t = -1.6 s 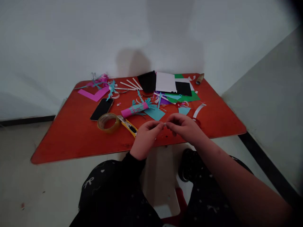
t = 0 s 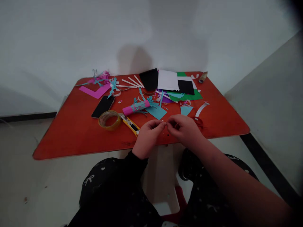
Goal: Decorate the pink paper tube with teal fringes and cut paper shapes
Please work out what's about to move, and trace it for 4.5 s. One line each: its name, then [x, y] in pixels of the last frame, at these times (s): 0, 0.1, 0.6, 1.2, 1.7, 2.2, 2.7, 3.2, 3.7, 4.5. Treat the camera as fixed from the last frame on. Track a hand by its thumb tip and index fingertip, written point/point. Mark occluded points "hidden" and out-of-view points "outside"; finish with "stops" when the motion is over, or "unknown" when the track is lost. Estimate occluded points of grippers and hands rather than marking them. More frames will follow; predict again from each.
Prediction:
right hand: [168, 125]/[168, 128] [168, 125]/[169, 128] [168, 123]/[169, 125] [168, 123]/[169, 126] [168, 124]/[169, 127] [168, 126]/[169, 128] [169, 124]/[169, 126] [168, 123]/[168, 126] [178, 116]/[179, 117] [169, 125]/[168, 127]

